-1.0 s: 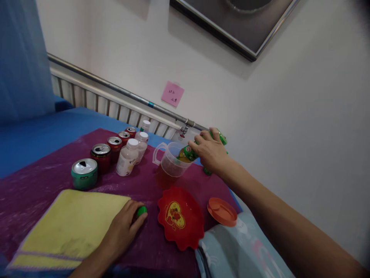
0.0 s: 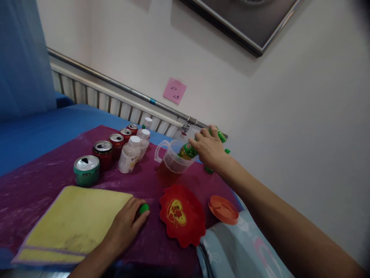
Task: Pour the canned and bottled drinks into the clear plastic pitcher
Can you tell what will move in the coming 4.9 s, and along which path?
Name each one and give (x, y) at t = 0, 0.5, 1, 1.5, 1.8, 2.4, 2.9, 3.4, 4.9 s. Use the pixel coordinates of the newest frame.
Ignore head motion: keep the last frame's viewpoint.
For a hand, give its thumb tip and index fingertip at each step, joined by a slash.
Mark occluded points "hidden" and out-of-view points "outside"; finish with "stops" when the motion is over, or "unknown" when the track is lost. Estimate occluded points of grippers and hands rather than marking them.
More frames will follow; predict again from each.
green tea bottle: (200, 145) (199, 144) (202, 144) (208, 144) (212, 147) (197, 202) (185, 212) (175, 214) hidden
green bottle cap: (144, 208) (144, 208) (143, 208) (144, 209) (144, 208) (166, 184) (182, 191) (177, 189) hidden
left hand: (147, 210)/(147, 205) (147, 210)/(147, 205) (147, 210)/(147, 206) (148, 211)/(147, 206) (148, 210)/(147, 205) (175, 189)/(170, 184) (195, 196)/(188, 189) (193, 202)/(186, 184) unknown
right hand: (201, 144)/(193, 143) (201, 144)/(192, 143) (205, 143)/(195, 141) (211, 144)/(201, 141) (217, 152)/(207, 142) (204, 216)/(201, 190) (195, 228)/(194, 200) (182, 231)/(187, 202) (224, 197)/(223, 188)

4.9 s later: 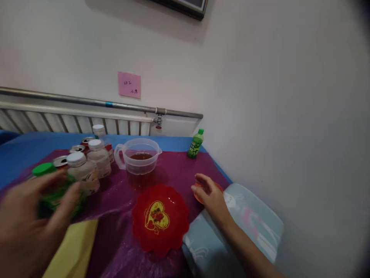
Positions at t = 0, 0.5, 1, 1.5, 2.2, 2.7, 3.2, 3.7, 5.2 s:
green tea bottle: (195, 144) (195, 144) (198, 144) (197, 157) (179, 225) (171, 146) (170, 137) (157, 134) (171, 144)
green bottle cap: (201, 131) (201, 131) (204, 130) (197, 130) (108, 215) (88, 212) (83, 219) (84, 220) (100, 215)
right hand: (193, 185)/(194, 174) (195, 149)/(204, 145) (196, 141)/(198, 140) (194, 163)/(196, 150) (184, 247)/(169, 206) (179, 152)/(173, 138) (176, 139)/(164, 130) (158, 134)/(150, 132) (173, 154)/(174, 138)

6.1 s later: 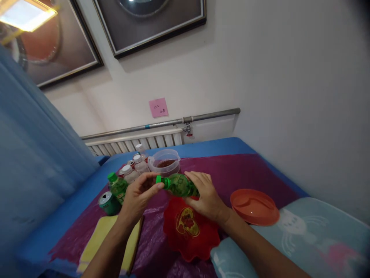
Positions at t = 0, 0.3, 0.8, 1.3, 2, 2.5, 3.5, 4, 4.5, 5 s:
green tea bottle: (182, 185) (179, 189) (178, 194) (178, 193) (177, 194) (177, 193) (207, 167) stops
green bottle cap: (159, 180) (158, 186) (157, 187) (159, 181) (161, 183) (158, 182) (207, 150) stops
orange pitcher lid: (254, 207) (254, 207) (254, 207) (254, 207) (254, 207) (254, 207) (254, 207) (254, 207) (248, 200) (174, 202)
left hand: (163, 184)/(160, 178) (163, 190)/(158, 184) (165, 190)/(154, 191) (168, 180)/(168, 177) (162, 183)/(169, 172) (163, 184)/(162, 180) (159, 200)/(156, 190) unknown
right hand: (187, 192)/(184, 174) (186, 195)/(181, 178) (181, 201)/(177, 184) (180, 202)/(177, 184) (182, 203)/(176, 185) (182, 202)/(177, 185) (201, 172)/(210, 162) (218, 178)/(220, 169) (244, 213)/(240, 213) (184, 226)/(175, 222)

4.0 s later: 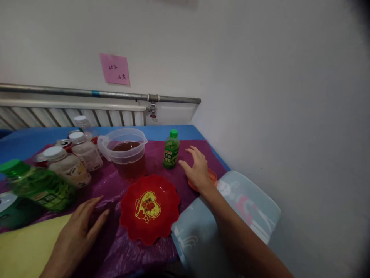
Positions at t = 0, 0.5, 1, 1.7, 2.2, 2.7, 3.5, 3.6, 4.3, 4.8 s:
orange pitcher lid: (205, 179) (201, 177) (134, 193) (118, 126) (128, 137) (128, 138) (129, 136) (129, 136) (128, 139) (127, 146)
right hand: (182, 161)/(185, 151) (199, 188)/(196, 188) (152, 218)/(142, 218) (158, 170)/(154, 168) (160, 171)/(156, 169) (160, 173)/(155, 173) (157, 177)/(153, 178) (157, 177)/(153, 178) (155, 180)/(151, 181) (153, 183)/(151, 185)

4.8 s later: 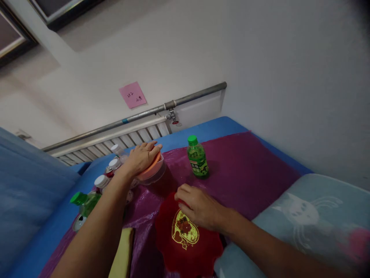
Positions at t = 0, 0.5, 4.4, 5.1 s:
orange pitcher lid: (149, 165) hidden (142, 162) (142, 162)
red scalloped plate: (187, 232) (187, 232) (166, 247) (70, 171)
right hand: (182, 203)/(179, 206) (186, 199)/(182, 202) (184, 197)/(179, 197) (180, 189)/(181, 193)

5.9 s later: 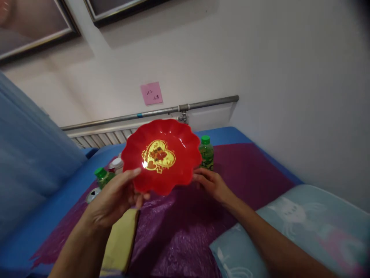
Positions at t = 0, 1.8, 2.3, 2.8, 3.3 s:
green tea bottle: (206, 155) (216, 149) (205, 160) (196, 170) (236, 146)
green bottle cap: (205, 140) (233, 133) (224, 137) (211, 141) (249, 133)
red scalloped plate: (161, 156) (210, 188) stops
right hand: (195, 175)/(194, 178) (212, 155)/(223, 142) (203, 164)/(209, 152) (201, 168)/(201, 157) (229, 152)/(246, 139)

